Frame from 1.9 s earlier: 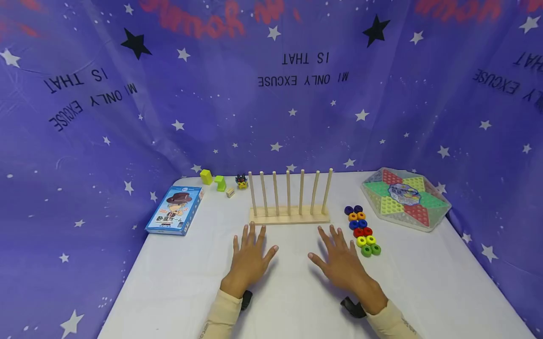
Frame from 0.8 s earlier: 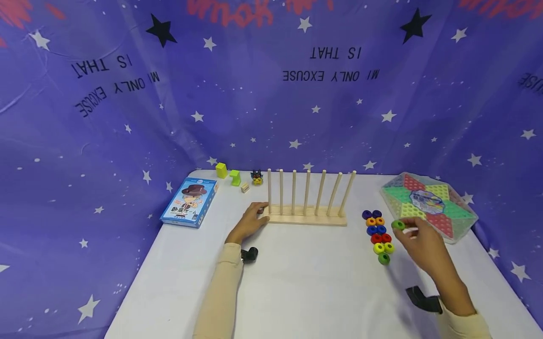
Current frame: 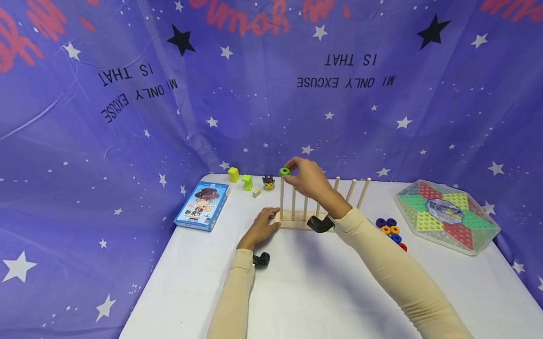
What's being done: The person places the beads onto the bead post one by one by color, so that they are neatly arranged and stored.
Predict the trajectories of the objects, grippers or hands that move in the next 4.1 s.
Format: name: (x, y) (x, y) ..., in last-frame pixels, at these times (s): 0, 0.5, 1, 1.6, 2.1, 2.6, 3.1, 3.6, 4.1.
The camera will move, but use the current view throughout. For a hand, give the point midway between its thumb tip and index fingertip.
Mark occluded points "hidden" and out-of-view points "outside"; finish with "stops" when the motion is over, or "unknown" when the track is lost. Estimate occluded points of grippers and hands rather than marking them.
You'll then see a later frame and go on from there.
green bead: (285, 171) (282, 217) stops
green bead: (400, 268) (400, 268) (400, 268) (400, 266) (389, 217) (308, 171) (283, 170) (280, 206) (280, 206)
right hand: (282, 173) (287, 169) (400, 193) (398, 266) (386, 216) (305, 175) (280, 174) (280, 172) (368, 172)

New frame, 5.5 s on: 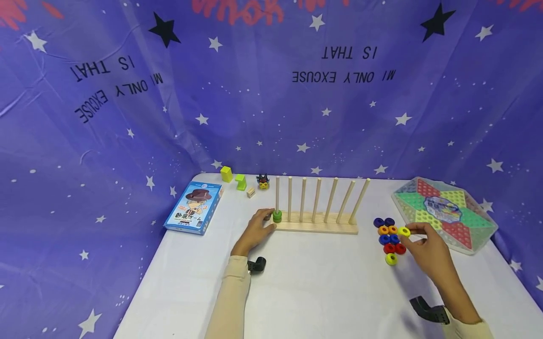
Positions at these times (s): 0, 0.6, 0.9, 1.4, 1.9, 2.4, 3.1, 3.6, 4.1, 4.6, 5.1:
yellow bead: (404, 232) (333, 173) (296, 174) (291, 175) (289, 220) stops
yellow bead: (391, 259) (391, 259) (391, 259) (391, 259) (391, 259) (391, 259) (391, 259) (390, 246) (356, 177) (293, 172) (290, 176)
right hand: (404, 231) (332, 176) (296, 176) (289, 176) (328, 174) (396, 219) (391, 259) (390, 244) (354, 179) (292, 175) (290, 177)

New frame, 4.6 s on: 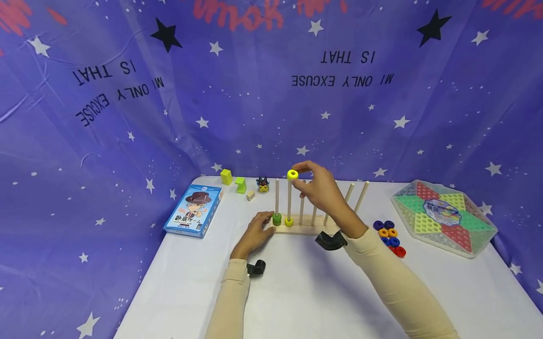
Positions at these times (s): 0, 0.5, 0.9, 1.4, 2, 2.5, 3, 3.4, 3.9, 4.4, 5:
yellow bead: (293, 174) (290, 178) (289, 218) stops
red bead: (400, 251) (400, 251) (400, 251) (400, 251) (400, 251) (400, 252) (400, 212) (354, 172) (304, 177) (302, 186) (301, 222)
right hand: (291, 177) (289, 179) (317, 177) (397, 222) (400, 251) (402, 254) (400, 212) (353, 174) (303, 180) (304, 180) (383, 187)

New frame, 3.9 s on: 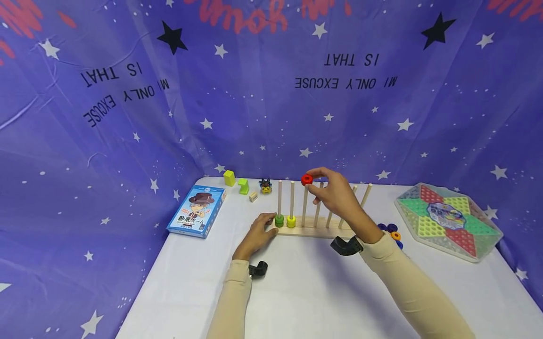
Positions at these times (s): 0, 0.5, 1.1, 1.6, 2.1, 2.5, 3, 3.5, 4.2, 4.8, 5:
red bead: (307, 179) (304, 187) (303, 224) stops
red bead: (391, 255) (391, 255) (391, 255) (391, 255) (391, 255) (395, 228) (354, 177) (321, 179) (317, 177) (301, 217) (301, 217)
right hand: (306, 181) (307, 181) (386, 190) (396, 246) (392, 256) (396, 228) (354, 179) (322, 181) (316, 179) (310, 180) (328, 176)

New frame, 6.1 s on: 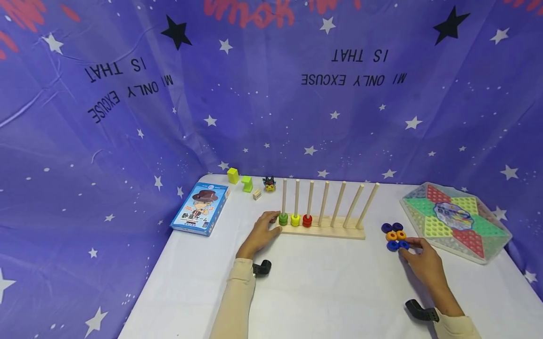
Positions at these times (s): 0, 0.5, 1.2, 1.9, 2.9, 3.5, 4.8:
blue bead: (404, 245) (398, 200) (331, 177) (319, 225) stops
blue bead: (393, 246) (393, 246) hidden hidden (393, 246) (395, 229) (327, 182)
right hand: (405, 245) (399, 200) (331, 179) (344, 180) (395, 245) (394, 227) (327, 180)

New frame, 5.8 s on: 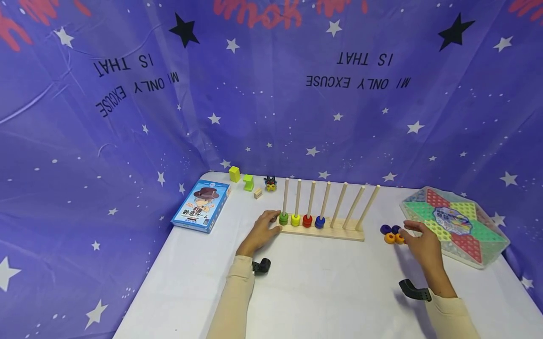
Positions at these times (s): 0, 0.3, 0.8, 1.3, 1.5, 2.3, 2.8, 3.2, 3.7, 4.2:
orange bead: (400, 238) (400, 238) (401, 237) (399, 195) (386, 181) (348, 179) (332, 225) stops
right hand: (403, 226) (400, 236) (402, 237) (398, 194) (385, 181) (346, 181) (364, 184) (400, 206) (389, 237) (388, 240)

